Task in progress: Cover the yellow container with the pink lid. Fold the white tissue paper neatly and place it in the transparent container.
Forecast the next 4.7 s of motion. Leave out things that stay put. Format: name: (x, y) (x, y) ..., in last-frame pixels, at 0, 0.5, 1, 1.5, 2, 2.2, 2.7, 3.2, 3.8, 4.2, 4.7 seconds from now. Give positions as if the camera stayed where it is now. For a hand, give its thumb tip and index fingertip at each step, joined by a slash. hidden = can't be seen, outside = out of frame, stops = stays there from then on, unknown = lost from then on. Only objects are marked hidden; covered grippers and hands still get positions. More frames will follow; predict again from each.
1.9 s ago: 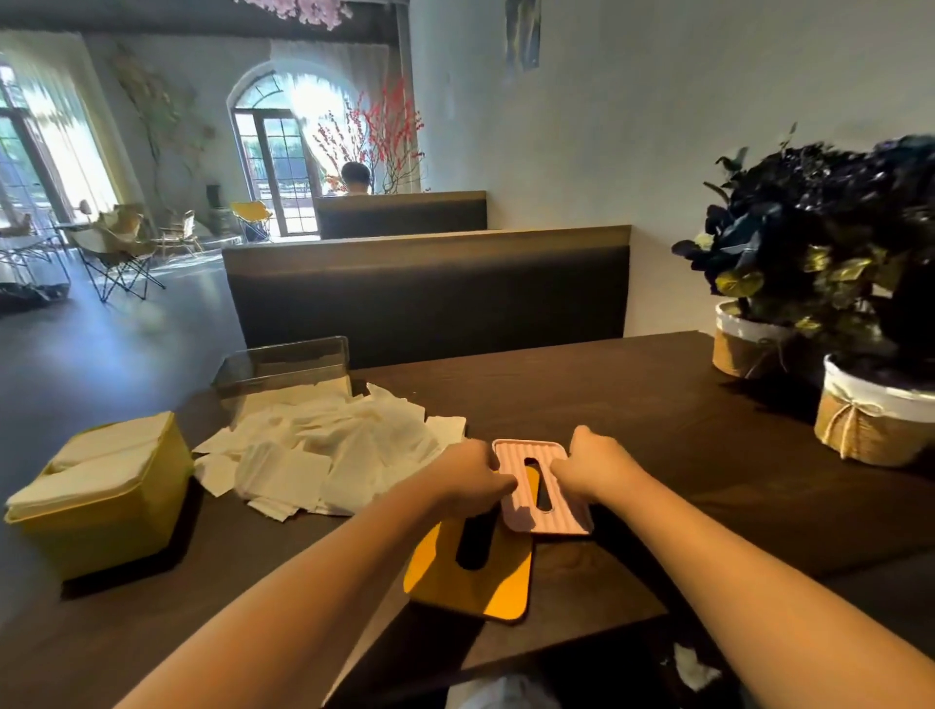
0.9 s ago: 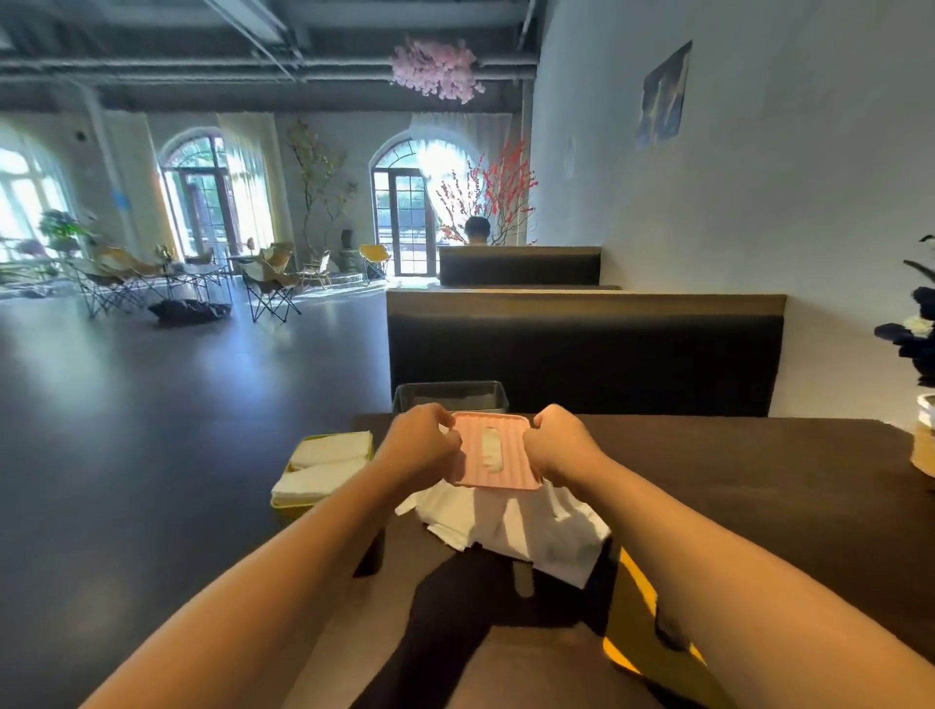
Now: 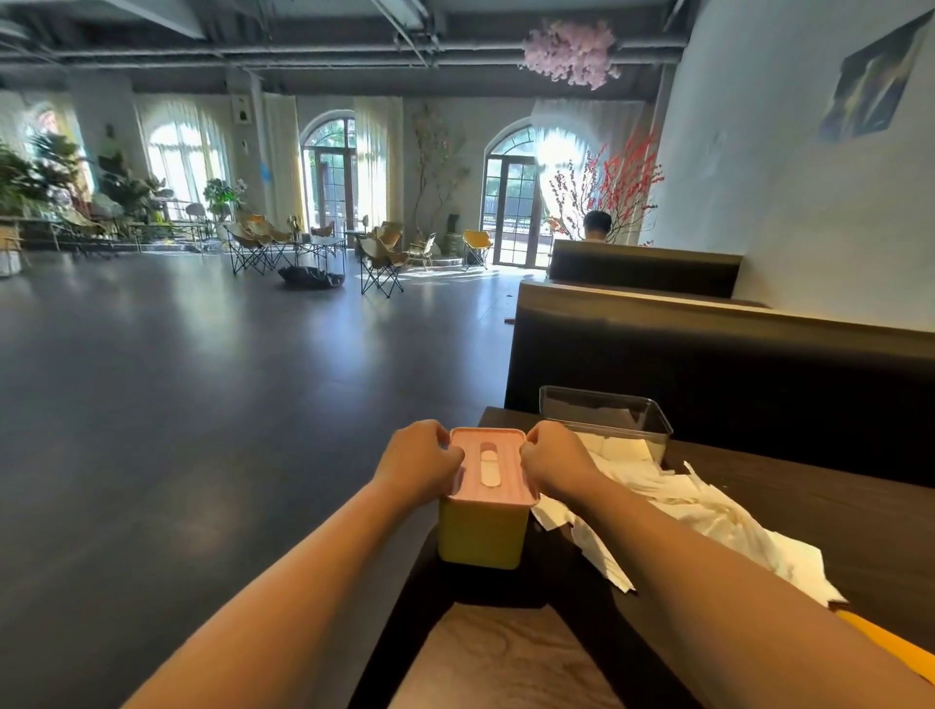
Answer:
pink slotted lid: (489, 466) (487, 467) (496, 467) (504, 480) (680, 457) (809, 480) outside (912, 510) (907, 517) stops
yellow container: (484, 526) (484, 526) (484, 526) (502, 545) (671, 530) (790, 552) outside (888, 571) (895, 576) stops
left hand: (457, 444)/(450, 439) (459, 445)/(456, 432) (485, 465)/(460, 433) (483, 457)/(496, 480) (646, 425)/(640, 451) (774, 458)/(743, 474) (932, 577)/(879, 554) (839, 487)/(827, 477) (689, 454)/(686, 449) (603, 510)/(607, 497) (587, 507)/(583, 482)
right hand: (523, 441)/(522, 454) (514, 450)/(518, 440) (516, 486)/(513, 439) (530, 461)/(505, 478) (706, 437)/(678, 445) (836, 467)/(805, 469) outside outside (750, 448)/(745, 443) (679, 510)/(675, 499) (661, 497)/(662, 488)

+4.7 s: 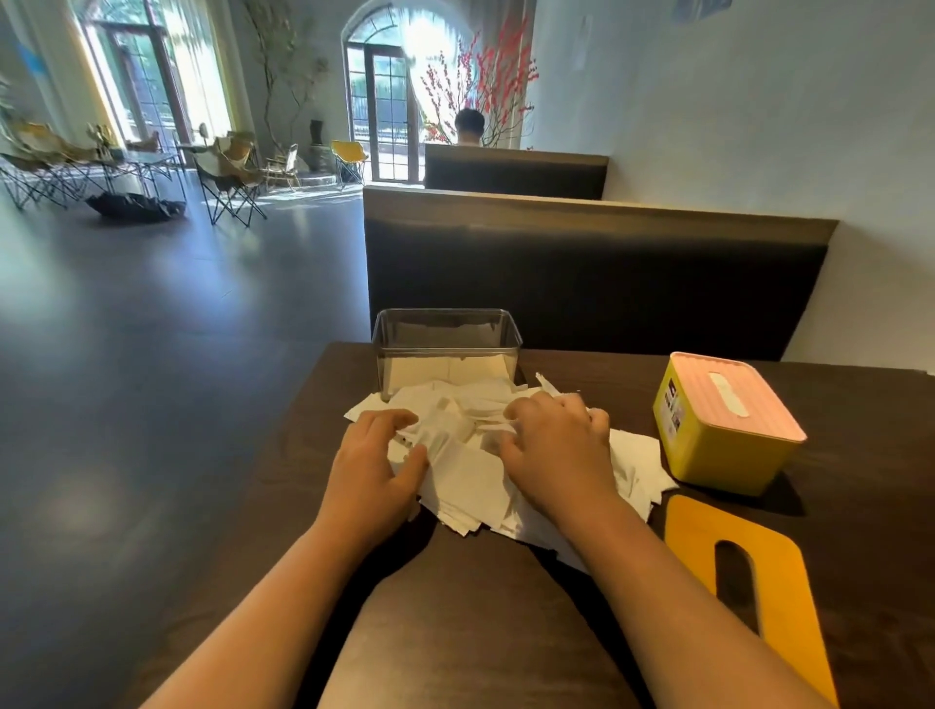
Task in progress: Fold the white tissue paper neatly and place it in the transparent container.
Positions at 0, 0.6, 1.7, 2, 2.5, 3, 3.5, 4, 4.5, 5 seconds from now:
stack of folded white tissues: (489, 434) (444, 425) (368, 421) (336, 429) (353, 430) (408, 455) (413, 461) (412, 464) (405, 461) (398, 483)
left hand: (421, 447)/(417, 419) (427, 434)/(427, 404) (360, 403)/(368, 398) (331, 406)/(339, 399) (345, 411)/(350, 397) (395, 417)/(426, 406) (431, 440)/(437, 421) (426, 442)/(442, 429) (420, 435)/(441, 424) (395, 444)/(445, 426)
right hand: (499, 422)/(505, 410) (460, 410)/(449, 415) (431, 409)/(418, 394) (430, 477)/(399, 440) (429, 447)/(420, 433) (413, 422)/(412, 409) (405, 409)/(408, 371) (404, 413)/(397, 400) (409, 423)/(398, 387) (401, 429)/(387, 392)

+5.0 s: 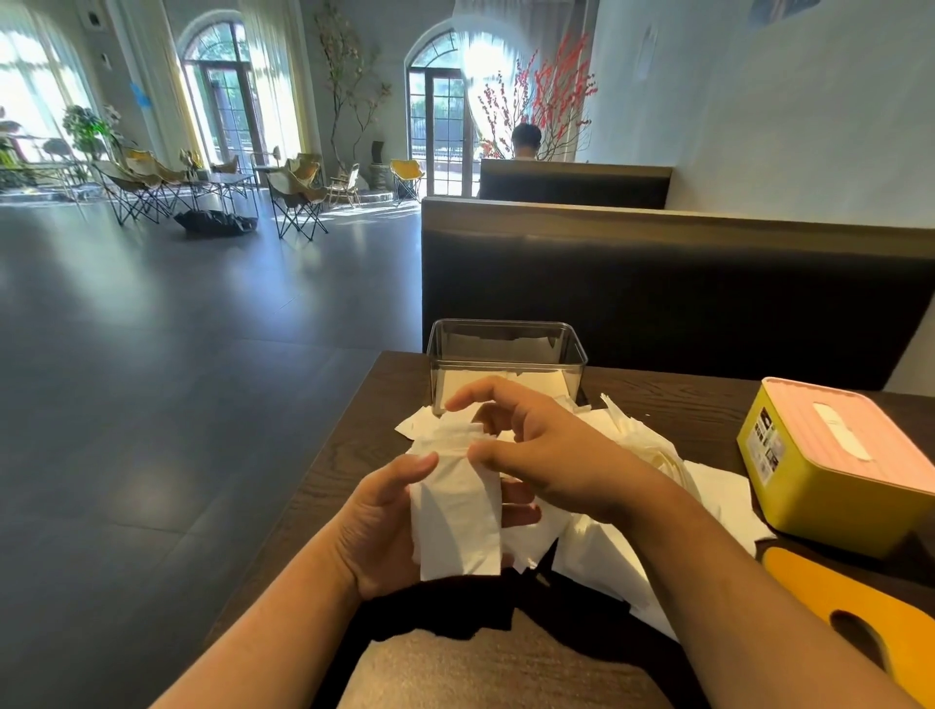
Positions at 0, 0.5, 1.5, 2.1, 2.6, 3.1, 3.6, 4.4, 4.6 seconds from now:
stack of folded white tissues: (456, 504) (459, 518) (454, 532) (455, 531) (364, 455) (368, 458) (341, 454) (414, 482) (414, 483)
left hand: (457, 462)/(508, 444) (483, 472)/(515, 454) (491, 481)/(517, 490) (490, 507)/(518, 493) (360, 408)/(387, 397) (356, 408)/(381, 413) (322, 408)/(342, 407) (423, 426)/(458, 433) (427, 439)/(462, 432)
right hand: (460, 444)/(447, 403) (452, 447)/(432, 409) (446, 486)/(438, 446) (458, 461)/(437, 439) (502, 422)/(495, 396) (467, 412)/(463, 399) (421, 474)/(392, 446) (433, 451)/(412, 408) (446, 447)/(425, 384)

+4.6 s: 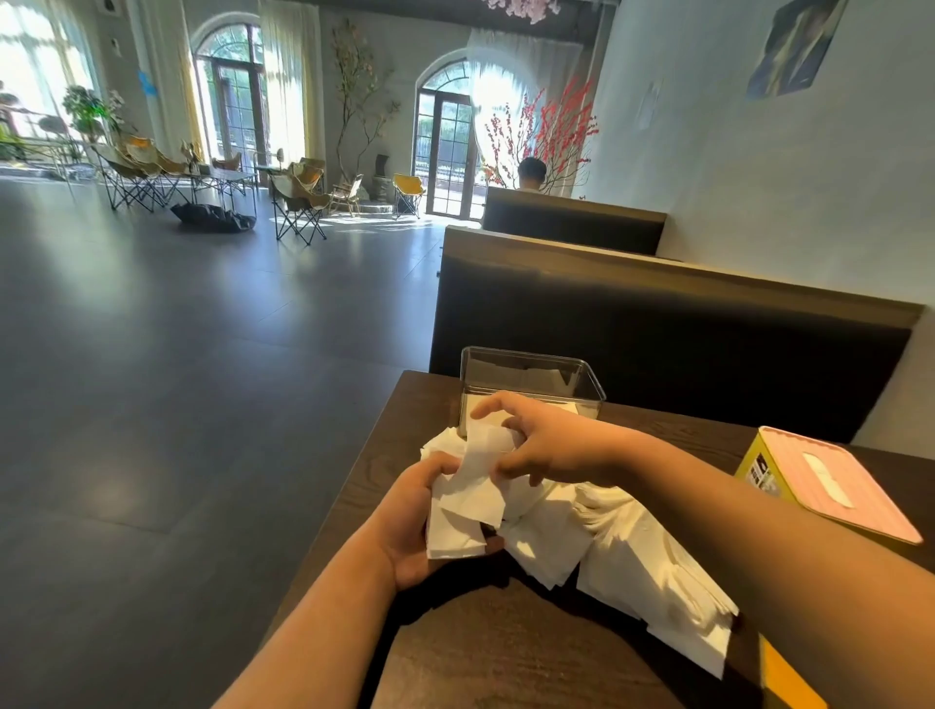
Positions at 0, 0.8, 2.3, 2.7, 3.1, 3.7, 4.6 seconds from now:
stack of folded white tissues: (457, 507) (461, 502) (414, 477) (470, 507) (474, 517) (486, 540) (435, 505)
left hand: (475, 468)/(501, 463) (434, 430)/(489, 450) (383, 413)/(425, 430) (439, 427)/(505, 461) (486, 461)/(512, 469) (511, 496)/(517, 489) (451, 472)/(463, 459)
right hand: (488, 476)/(469, 416) (463, 483)/(446, 429) (489, 387)/(484, 376) (468, 482)/(443, 457) (525, 426)/(522, 398) (627, 550)/(617, 516) (543, 576)/(539, 567)

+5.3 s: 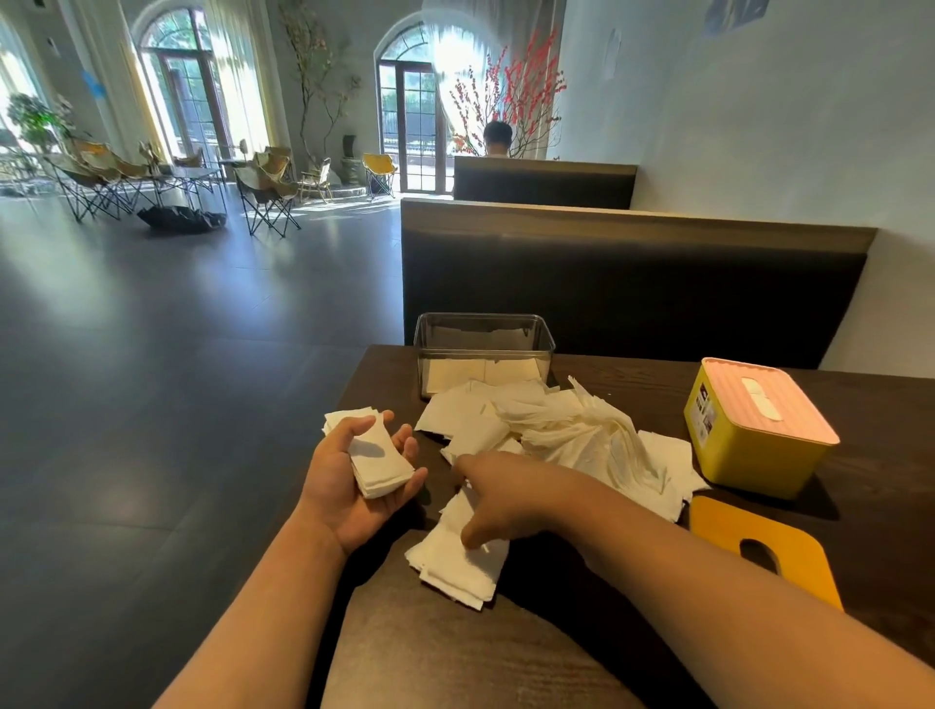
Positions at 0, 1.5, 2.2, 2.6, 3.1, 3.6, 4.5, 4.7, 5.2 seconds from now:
stack of folded white tissues: (374, 453) (429, 485) (429, 489) (445, 503) (421, 478) (418, 482) (430, 484) (420, 474) (410, 471)
left hand: (380, 420)/(399, 412) (447, 455)/(466, 443) (446, 456)/(474, 446) (439, 428)/(485, 453) (424, 429)/(457, 431) (416, 432)/(448, 431) (387, 401)/(468, 435) (384, 402)/(451, 430) (380, 402)/(440, 427)
right hand: (460, 543)/(458, 480) (477, 571)/(453, 470) (478, 559)/(469, 484) (478, 481)/(450, 436) (465, 441)/(471, 423) (493, 578)/(509, 565) (423, 422)/(430, 371) (502, 476)/(492, 455) (498, 469)/(489, 459)

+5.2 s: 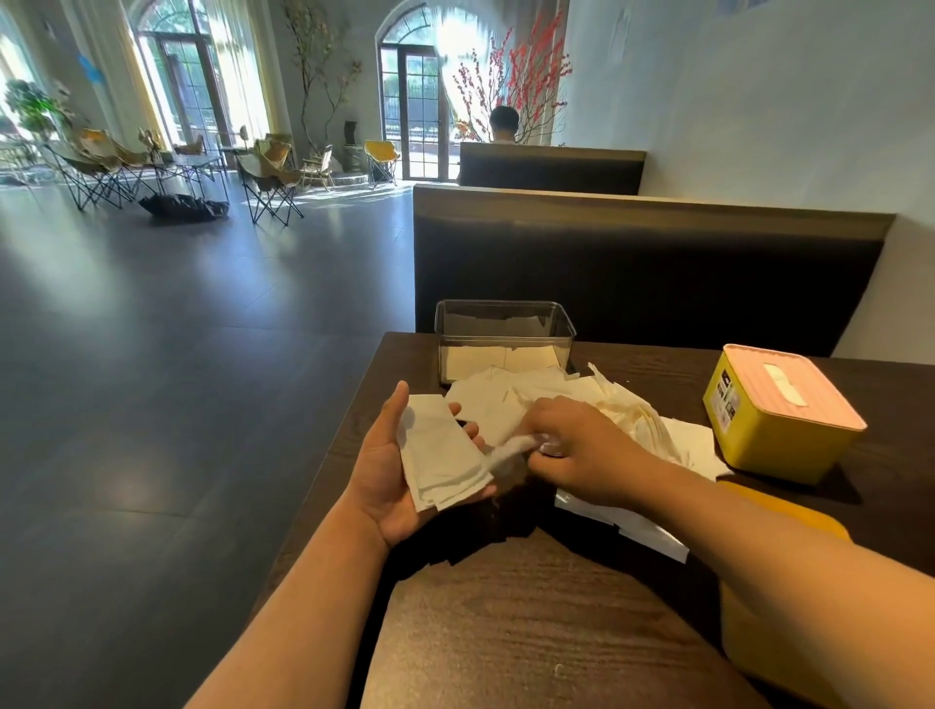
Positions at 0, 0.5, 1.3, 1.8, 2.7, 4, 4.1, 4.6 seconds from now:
stack of folded white tissues: (440, 453) (440, 452) (467, 468) (475, 486) (518, 487) (522, 491) (524, 485) (531, 476)
left hand: (410, 384)/(468, 411) (407, 386)/(460, 410) (455, 400)/(504, 429) (499, 465)/(526, 465) (487, 507)/(481, 449) (499, 503)/(492, 407) (498, 503)/(496, 407) (507, 502)/(504, 401)
right hand: (526, 451)/(517, 442) (597, 415)/(542, 413) (529, 405)/(522, 396) (490, 448)/(477, 393) (536, 506)/(539, 450) (523, 518)/(528, 453) (532, 510)/(528, 457) (539, 500)/(543, 451)

